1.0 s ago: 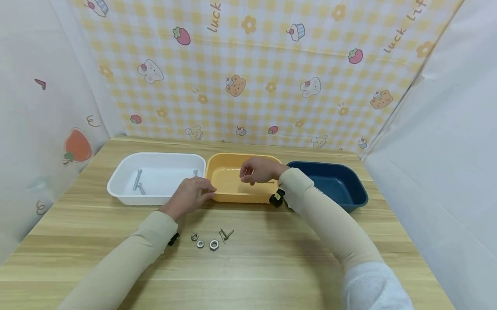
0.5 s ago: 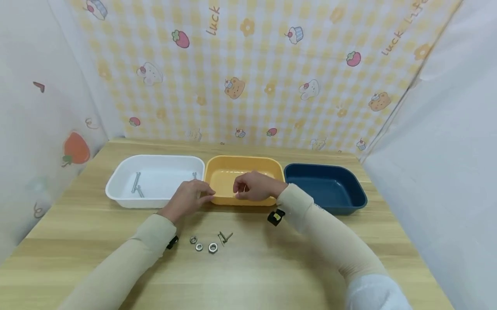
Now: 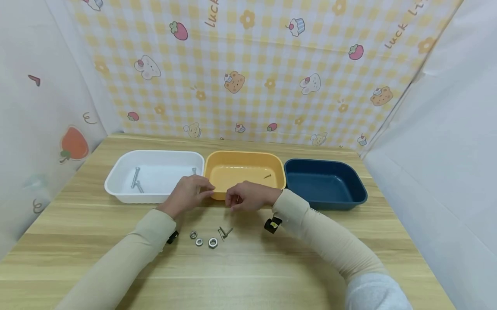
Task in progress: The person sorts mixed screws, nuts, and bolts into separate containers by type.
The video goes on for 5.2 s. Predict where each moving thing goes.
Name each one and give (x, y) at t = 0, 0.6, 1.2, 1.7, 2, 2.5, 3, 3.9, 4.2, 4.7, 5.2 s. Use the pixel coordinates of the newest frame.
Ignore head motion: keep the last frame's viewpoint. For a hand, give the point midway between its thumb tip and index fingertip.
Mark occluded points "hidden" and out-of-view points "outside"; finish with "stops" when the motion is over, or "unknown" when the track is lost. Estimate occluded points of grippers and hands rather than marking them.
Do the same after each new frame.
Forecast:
right hand: (226, 211) (225, 232) (228, 234) (225, 228) (228, 225) (227, 220) (227, 207) (233, 181) (234, 176) (236, 175) (241, 178)

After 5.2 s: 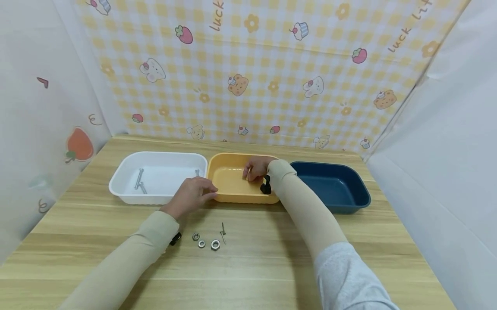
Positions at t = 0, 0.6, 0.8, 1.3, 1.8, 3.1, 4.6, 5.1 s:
small brass-colored screw: (224, 228) (224, 228) (224, 228) (224, 228) (224, 228) (224, 226) (224, 221) (222, 210)
right hand: (244, 180) (245, 181) (247, 178) (245, 170) (234, 190) (219, 230) (222, 222) (222, 214)

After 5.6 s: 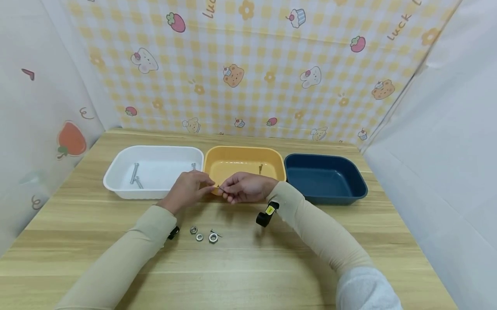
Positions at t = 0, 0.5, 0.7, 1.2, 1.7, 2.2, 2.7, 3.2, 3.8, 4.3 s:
small brass-colored screw: (220, 188) (226, 177) (230, 172) (234, 165) (234, 161) hidden hidden hidden (253, 168) (253, 168)
right hand: (218, 193) (220, 176) (223, 172) (227, 166) (230, 161) (236, 165) (240, 170) (240, 171) (240, 162) (231, 173)

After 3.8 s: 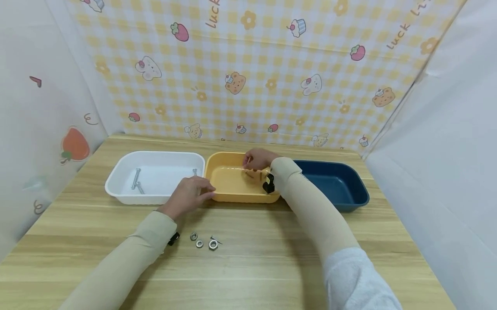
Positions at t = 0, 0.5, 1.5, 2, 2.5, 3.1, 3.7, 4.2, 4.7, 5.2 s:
thin small screw: (216, 240) (216, 240) (216, 240) (216, 237) (216, 228) hidden hidden hidden hidden hidden
right hand: (241, 168) (232, 178) (211, 238) (212, 241) (212, 231) (214, 207) (220, 186) (227, 176) (235, 175) (239, 180)

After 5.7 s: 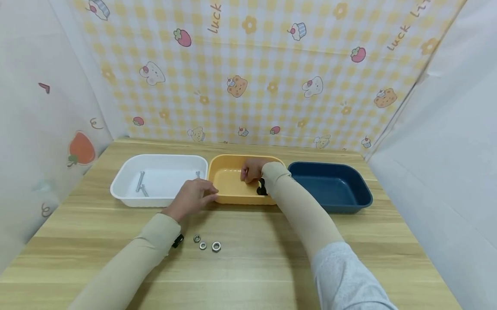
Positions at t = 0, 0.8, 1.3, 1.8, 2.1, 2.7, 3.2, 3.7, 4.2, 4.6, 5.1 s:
small dark steel nut: (197, 239) (197, 239) (197, 239) (197, 239) (197, 239) (198, 238) (198, 239) (199, 233) (225, 209) (246, 189) (261, 179)
left hand: (214, 197) (214, 198) (215, 195) (209, 224) (199, 236) (195, 245) (196, 247) (199, 241) (229, 216) (244, 188) (259, 176)
right hand: (243, 182) (257, 160) (308, 155) (361, 163) (372, 177) (367, 186) stops

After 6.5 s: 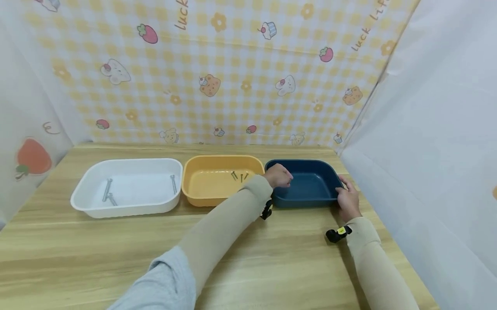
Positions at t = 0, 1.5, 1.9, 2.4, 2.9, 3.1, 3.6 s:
left hand: (289, 182) (292, 188) (259, 189) (194, 229) (174, 255) (174, 254) (174, 243)

